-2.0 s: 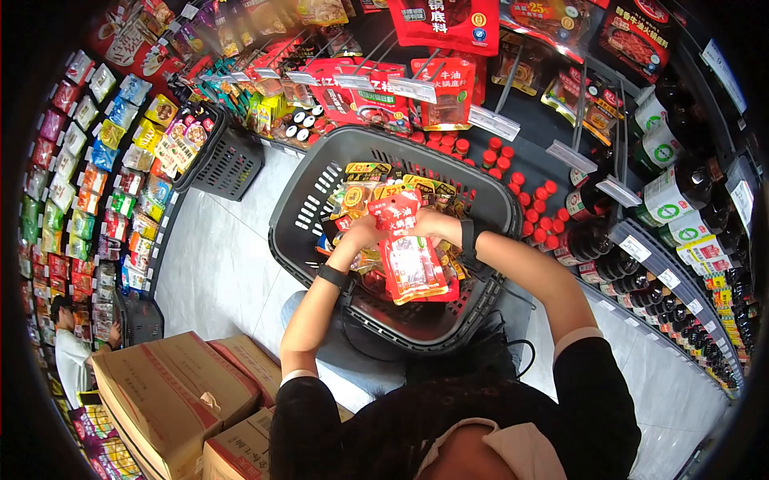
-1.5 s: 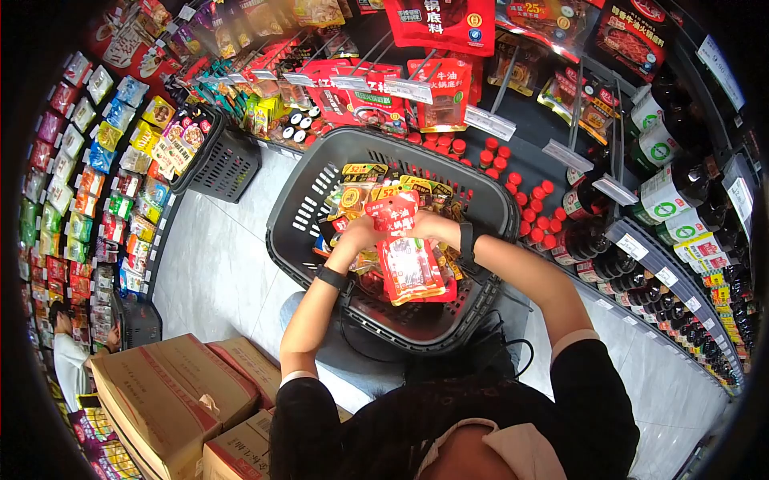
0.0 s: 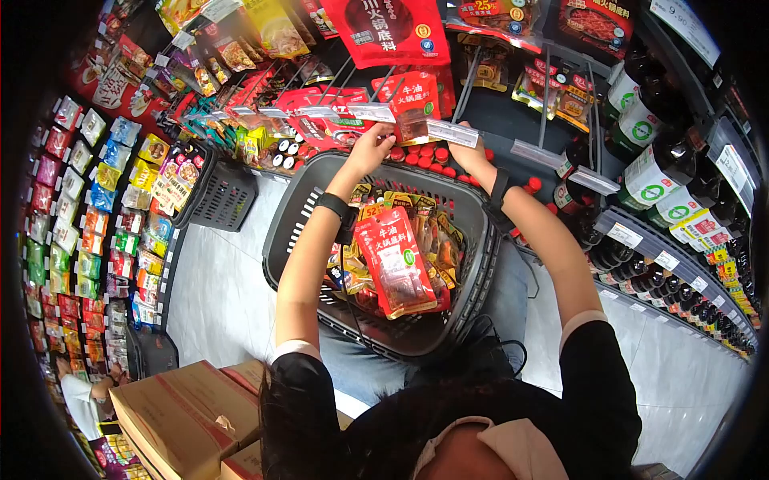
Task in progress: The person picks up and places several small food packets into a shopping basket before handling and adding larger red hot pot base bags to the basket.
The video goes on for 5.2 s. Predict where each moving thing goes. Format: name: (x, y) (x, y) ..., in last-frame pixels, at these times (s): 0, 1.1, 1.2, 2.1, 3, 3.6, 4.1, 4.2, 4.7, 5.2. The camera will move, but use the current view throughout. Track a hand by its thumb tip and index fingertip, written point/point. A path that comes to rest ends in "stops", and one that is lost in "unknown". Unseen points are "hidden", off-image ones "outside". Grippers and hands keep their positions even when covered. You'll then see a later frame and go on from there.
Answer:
red hot pot base packet with clear window: (411, 104) (414, 109) (413, 109) (412, 110) (418, 123) (412, 126) (406, 126) (406, 126) (400, 124) (397, 126)
left hand: (394, 138)/(394, 127) (399, 119)/(384, 91) (400, 119)/(386, 90) (399, 123)/(396, 114) (406, 126)/(399, 116) (402, 130)/(387, 118) (400, 134)/(384, 129) stops
right hand: (446, 133)/(456, 132) (413, 122)/(419, 103) (411, 121)/(417, 100) (408, 111)/(413, 102) (413, 121)/(413, 119) (411, 131)/(416, 127) (407, 135)/(408, 139) (406, 137)/(406, 139) (406, 134)/(402, 147) (404, 139)/(411, 140)

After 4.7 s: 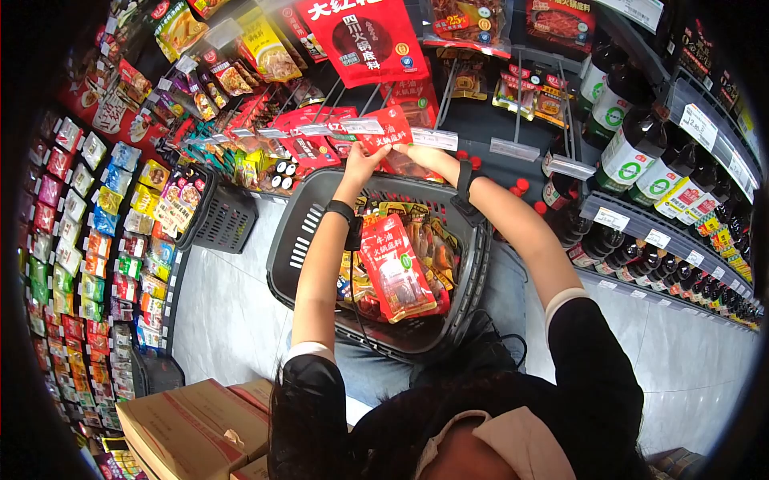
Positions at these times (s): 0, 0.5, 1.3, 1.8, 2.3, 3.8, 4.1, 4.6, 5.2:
red hot pot base packet with clear window: (389, 137) (386, 139) (378, 165) (351, 184) (340, 225) (356, 256) stops
left hand: (387, 147)/(374, 145) (385, 148)/(371, 144) (384, 173)/(367, 162) (358, 192)/(337, 178) (330, 213)/(314, 211) (354, 257)/(344, 263) stops
right hand: (395, 145)/(392, 158) (392, 149)/(400, 150) (399, 175)/(394, 161) (375, 192)/(369, 174) (341, 213)/(336, 203) (354, 240)/(361, 235) (351, 241)/(366, 235) (354, 241)/(367, 236) (349, 228)/(366, 227)

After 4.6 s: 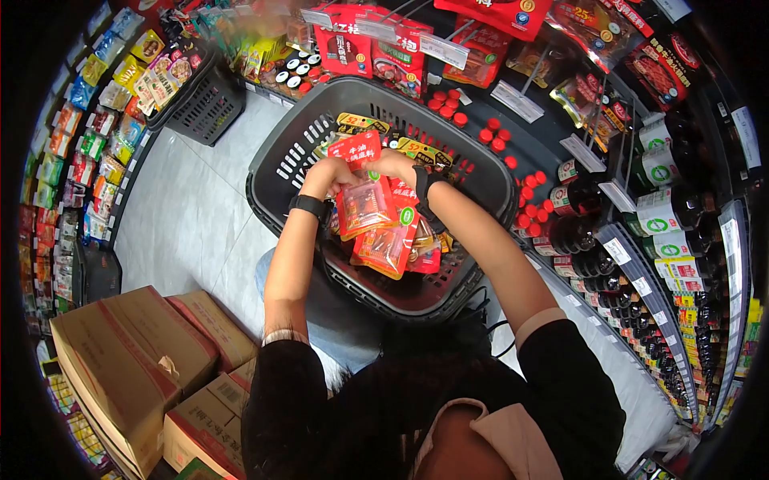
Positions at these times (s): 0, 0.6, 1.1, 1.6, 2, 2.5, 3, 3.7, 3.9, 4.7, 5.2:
red hot pot base packet with clear window: (363, 186) (364, 187) (364, 185) (370, 206) stops
small stack of red hot pot base packets: (476, 56) (476, 56) (476, 56) (476, 56) (476, 56) (476, 58) (478, 72) (474, 87) (470, 90) (429, 130) (425, 174)
left hand: (364, 185)/(345, 188) (366, 186)/(342, 189) (367, 180)/(345, 185) (425, 119)/(424, 122) (448, 61)/(450, 62) (466, 46)/(447, 31) (481, 48)/(474, 44) (469, 53)/(466, 52) (466, 58)/(462, 54) (428, 91)/(430, 89) (421, 131)/(424, 127)
right hand: (362, 167)/(374, 166) (368, 151)/(382, 156) (421, 136)/(432, 140) (486, 127)/(487, 125) (491, 87)/(493, 86) (491, 62)/(507, 58) (486, 65)/(486, 61) (491, 74)/(485, 70) (486, 79)/(480, 75) (444, 116)/(438, 111) (442, 160)/(433, 153)

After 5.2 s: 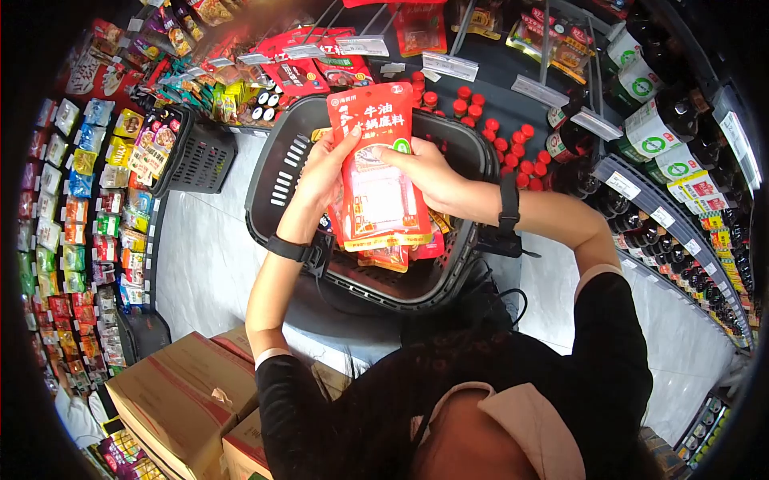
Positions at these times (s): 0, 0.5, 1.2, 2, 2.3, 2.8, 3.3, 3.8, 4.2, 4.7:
small stack of red hot pot base packets: (377, 168) (401, 213) (401, 219) (365, 172) stops
left hand: (356, 131)/(363, 125) (391, 177)/(392, 177) (391, 192)/(387, 196) (344, 155)/(351, 162) (344, 152)/(346, 159) (355, 156)/(346, 160) (399, 121)/(382, 112) (393, 81)/(383, 73) (390, 83)/(381, 72) (353, 104)/(345, 94)
right hand: (380, 152)/(375, 147) (407, 202)/(401, 197) (401, 207)/(399, 203) (360, 152)/(359, 148) (352, 152)/(354, 143) (360, 142)/(365, 123) (384, 102)/(392, 95) (452, 87)/(456, 84) (444, 97)/(445, 93) (419, 103)/(426, 103)

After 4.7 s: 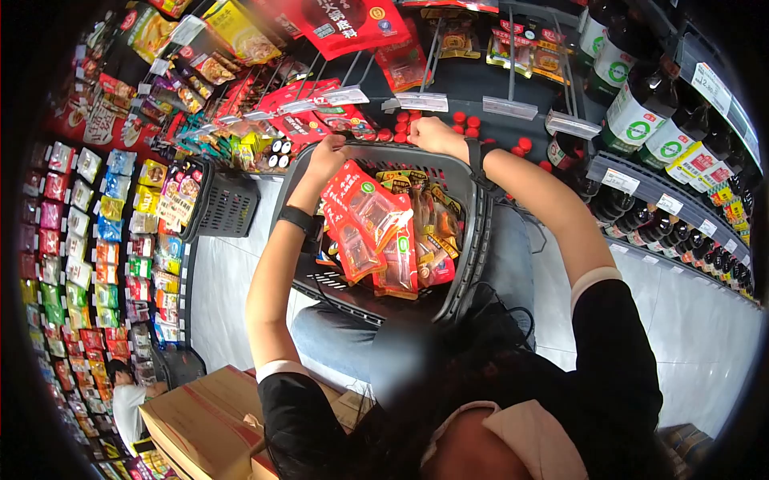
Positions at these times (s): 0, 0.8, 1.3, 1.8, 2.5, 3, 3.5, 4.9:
dark gray shopping basket: (383, 235) (383, 232) (367, 225) (342, 220) (320, 216) (323, 218) (327, 217) (309, 217)
left hand: (349, 149)/(342, 140) (361, 151)/(356, 141) (339, 157)/(338, 141) (317, 157)/(313, 141) (299, 158)/(293, 141) stops
right hand: (409, 139)/(415, 138) (417, 148)/(427, 145) (401, 139)/(413, 138) (364, 141)/(377, 133) (343, 141)/(357, 132) (410, 193)/(417, 182) (451, 240)/(460, 230) (451, 179)/(455, 177)

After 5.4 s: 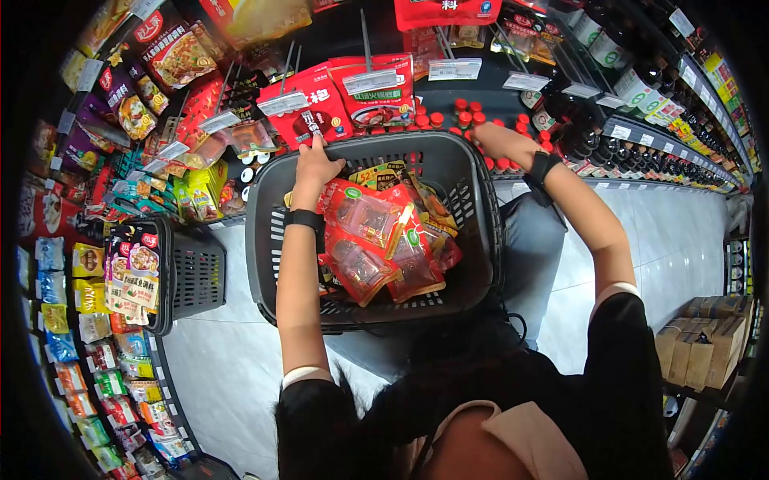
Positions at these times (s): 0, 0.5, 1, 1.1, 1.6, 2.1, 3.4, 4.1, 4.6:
left hand: (341, 164)/(322, 143) (342, 142)/(326, 138) (348, 115)/(334, 112) (350, 111)/(337, 107) (360, 110)/(337, 93) (358, 114)/(330, 88) (365, 116)/(349, 112) (367, 114)/(348, 117) (364, 115)/(352, 118)
right hand: (480, 145)/(474, 141) (394, 123)/(387, 114) outside/(282, 8) (375, 22)/(346, 33) (404, 105)/(409, 99) (399, 109)/(419, 94) (385, 110)/(393, 94) (387, 100)/(389, 93) (389, 101)/(392, 91)

